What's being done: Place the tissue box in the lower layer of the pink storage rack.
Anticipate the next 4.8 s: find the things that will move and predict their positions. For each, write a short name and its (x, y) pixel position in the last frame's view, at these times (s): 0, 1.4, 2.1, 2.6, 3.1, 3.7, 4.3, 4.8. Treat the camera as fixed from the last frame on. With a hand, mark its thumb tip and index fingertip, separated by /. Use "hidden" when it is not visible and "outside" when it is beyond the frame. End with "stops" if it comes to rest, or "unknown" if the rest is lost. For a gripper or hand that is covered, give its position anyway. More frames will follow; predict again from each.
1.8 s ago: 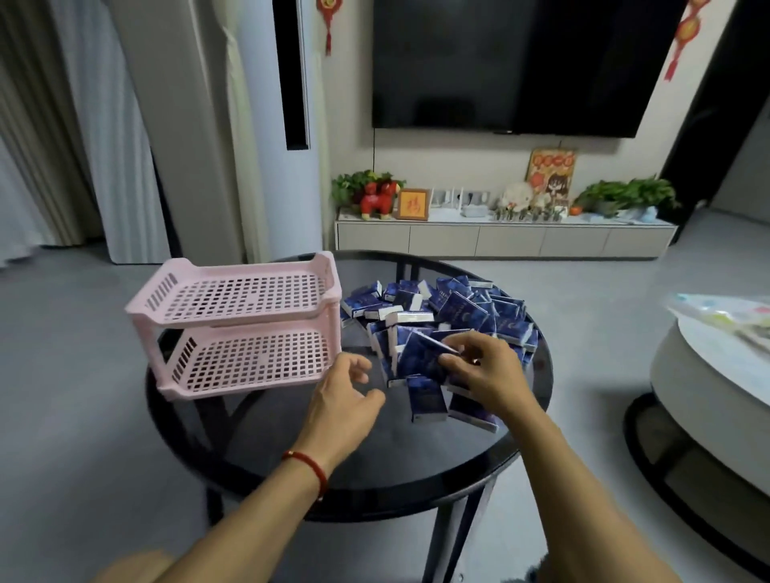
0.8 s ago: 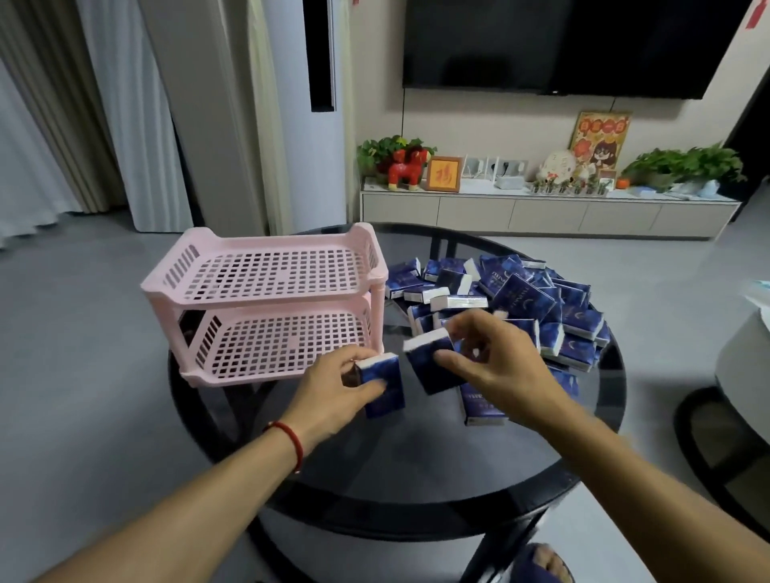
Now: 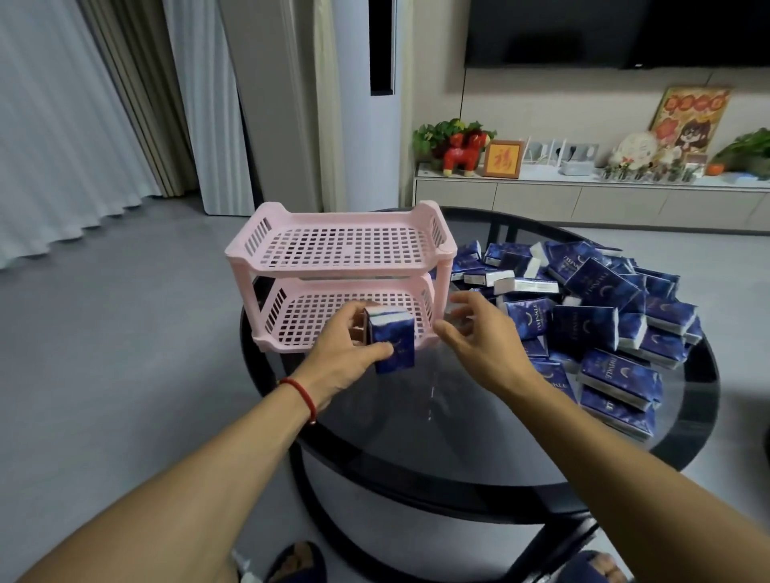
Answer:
blue tissue pack: (393, 343) (408, 288) (409, 287) (422, 293) stops
blue tissue pack: (529, 317) (529, 317) (529, 317) (496, 323) (470, 360) (447, 357) (440, 336) (436, 347)
blue tissue pack: (584, 327) (584, 327) (584, 327) (584, 327) (584, 327) (560, 305) (449, 363) (438, 374)
left hand: (393, 350)/(380, 313) (402, 304)/(394, 276) (398, 301)/(386, 271) (384, 336)/(394, 304) (480, 363)/(462, 333) (443, 373)/(443, 341) (448, 388)/(443, 338) (429, 389)/(428, 343)
right hand: (434, 320)/(446, 303) (436, 303)/(433, 297) (443, 309)/(440, 295) (507, 347)/(499, 303) (492, 321)/(503, 314) (557, 316)/(574, 272) (452, 370)/(453, 314) (433, 374)/(436, 331)

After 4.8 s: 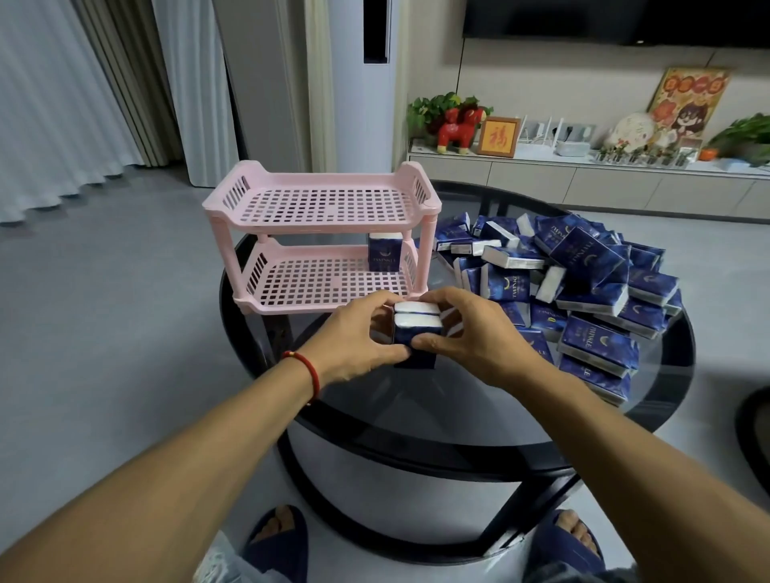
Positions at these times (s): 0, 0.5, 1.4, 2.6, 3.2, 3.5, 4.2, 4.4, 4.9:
blue tissue pack: (416, 309) (361, 244) (387, 240) stops
blue tissue pack: (417, 337) (376, 269) (393, 265) (401, 258) stops
blue tissue pack: (537, 344) (537, 344) (537, 344) (537, 344) (492, 355) (476, 349) (478, 376) (473, 383) (456, 326)
blue tissue pack: (598, 344) (598, 344) (598, 344) (598, 344) (598, 344) (570, 348) (498, 360) (484, 358) (452, 354)
left hand: (409, 353)/(410, 308) (369, 279)/(350, 251) (383, 279)/(371, 255) (382, 282)/(369, 260) (463, 351)/(459, 352) (454, 347)/(456, 326) (469, 359)/(491, 334) (464, 382)/(479, 328) (449, 372)/(446, 317)
right hand: (414, 338)/(419, 296) (424, 288)/(429, 263) (417, 271)/(418, 273) (498, 275)/(481, 270) (465, 376)/(471, 359) (524, 337)/(525, 310) (518, 378)/(483, 348) (504, 377)/(473, 345) (450, 353)/(451, 310)

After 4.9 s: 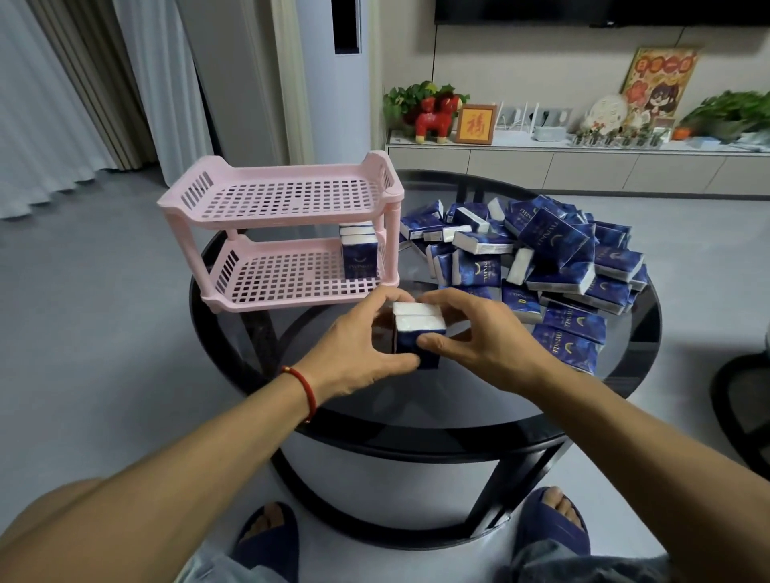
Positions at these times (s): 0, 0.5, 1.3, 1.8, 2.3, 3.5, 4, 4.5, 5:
blue tissue pack: (416, 310) (356, 262) (356, 243) stops
blue tissue pack: (420, 340) (364, 291) (360, 263) (359, 263) (359, 262) (354, 246) stops
blue tissue pack: (471, 300) (471, 300) (471, 300) (471, 300) (471, 300) (394, 306) (344, 269) (359, 265) (363, 267)
left hand: (418, 358)/(414, 304) (360, 305)/(344, 263) (358, 281)/(342, 247) (371, 283)/(361, 249) (369, 286)/(360, 245) (392, 311)/(388, 288) (327, 280)/(344, 248) (348, 273)/(355, 245) (360, 273)/(346, 246)
right hand: (419, 339)/(419, 296) (408, 276)/(409, 265) (374, 271)/(386, 254) (368, 271)/(373, 255) (369, 273)/(373, 246) (383, 342)/(409, 301) (391, 284)/(406, 251) (370, 274)/(377, 259) (368, 254)/(373, 259)

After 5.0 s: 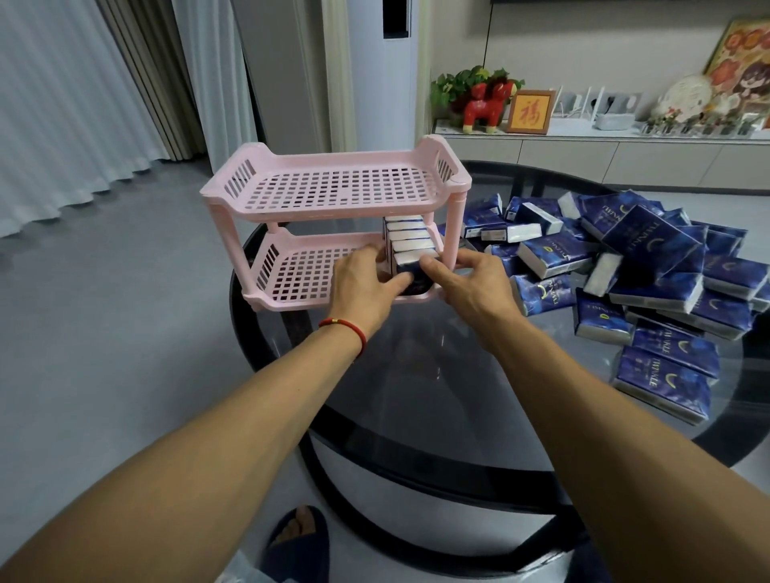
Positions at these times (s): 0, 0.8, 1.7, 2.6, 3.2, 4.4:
blue tissue pack: (416, 269) (414, 271) (424, 284) stops
blue tissue pack: (544, 293) (544, 293) (506, 310) (446, 322) (443, 318) (337, 238)
blue tissue pack: hidden hidden hidden (589, 319) (535, 341) (307, 279)
left hand: (411, 275)/(395, 244) (405, 289)/(398, 247) (473, 316)/(484, 333) (437, 302)/(425, 289) (432, 304)/(445, 293) (353, 283)/(330, 245)
right hand: (421, 254)/(426, 259) (426, 273)/(440, 261) (473, 305)/(528, 306) (559, 313)/(532, 307) (465, 323)/(481, 323) (436, 248)/(442, 248)

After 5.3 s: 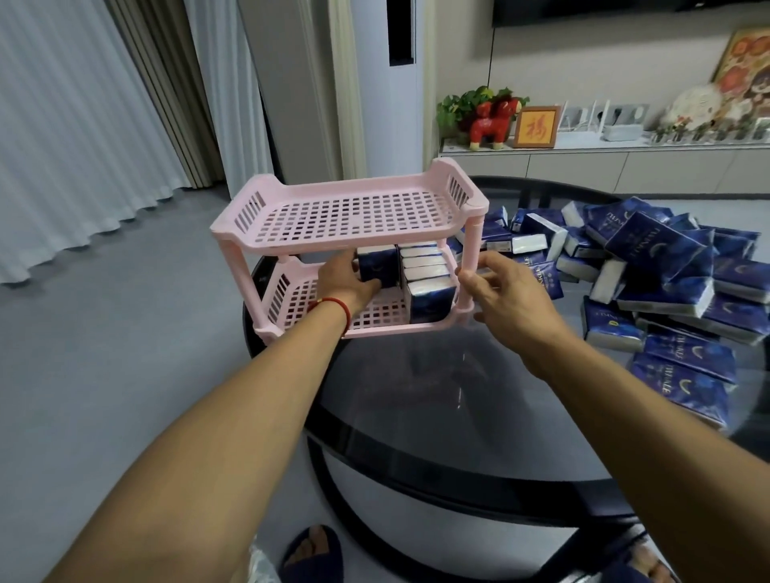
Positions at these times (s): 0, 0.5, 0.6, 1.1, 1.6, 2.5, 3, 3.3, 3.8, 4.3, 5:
blue tissue pack: (379, 267) (386, 263) (386, 262) (439, 295) (439, 295) (439, 295) (439, 295) (439, 295) (371, 299) (372, 270) (376, 265)
blue tissue pack: (680, 389) (680, 389) (680, 389) (680, 389) (628, 397) (562, 400) (502, 354) (506, 314) (467, 319) (461, 317) (459, 316)
blue tissue pack: (691, 355) (691, 355) (691, 355) (691, 355) (691, 355) (637, 365) (531, 382) (476, 350) (460, 353) stops
left hand: (381, 283)/(366, 259) (379, 281)/(367, 260) (380, 282)/(367, 260) (390, 312)/(376, 284) (544, 388)/(555, 359) (556, 426)/(552, 369) (511, 410)/(516, 360) (439, 374)/(447, 319) (375, 307)/(378, 277) (366, 243)/(362, 258) (383, 265)/(359, 260)
right hand: (459, 269)/(454, 271) (459, 268)/(456, 271) (459, 268)/(457, 270) (545, 333)/(538, 305) (633, 422)/(616, 378) (638, 410)/(642, 349) (537, 422)/(528, 320) (487, 353)/(491, 322) (463, 357)/(467, 316) (457, 355)/(461, 318) (455, 358)/(459, 313)

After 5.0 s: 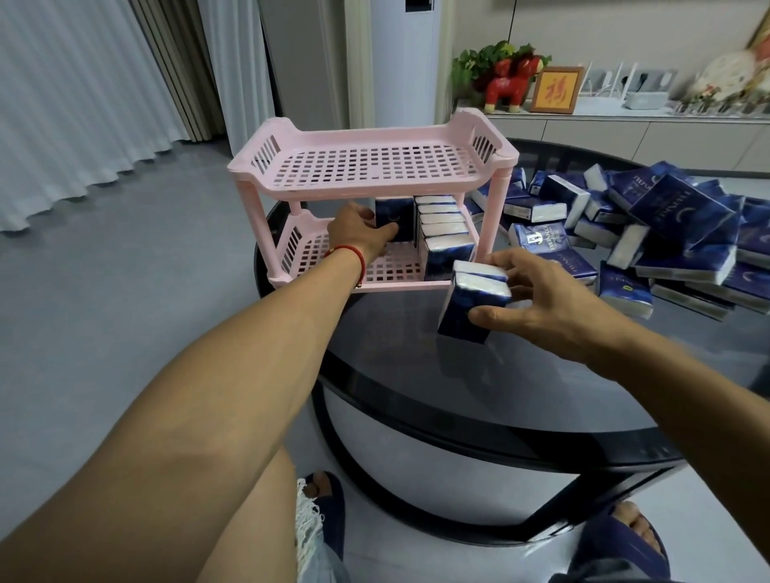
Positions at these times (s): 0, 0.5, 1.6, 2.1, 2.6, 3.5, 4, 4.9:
blue tissue pack: (395, 219) (395, 218) (396, 202) (396, 202) hidden hidden hidden hidden
blue tissue pack: (480, 272) (476, 274) (377, 216) (388, 210) (397, 203) (404, 201) stops
blue tissue pack: (473, 308) (472, 312) (395, 244) (398, 236) (398, 231) (405, 232) stops
blue tissue pack: (626, 290) (626, 290) (626, 290) (626, 290) (626, 290) (618, 302) (614, 309) (478, 312)
left hand: (398, 223)/(373, 216) (399, 229)/(371, 216) (397, 258)/(377, 230) (402, 252)/(374, 228) (394, 251)/(390, 236) (385, 286)/(382, 263) (518, 332)/(533, 304) (464, 325)/(461, 304)
right hand: (472, 314)/(478, 270) (473, 319)/(479, 268) (496, 233)/(514, 218) (475, 244)/(483, 242) (477, 240)/(484, 239) (599, 295)/(606, 271) (590, 328)/(603, 300) (534, 284)/(524, 260)

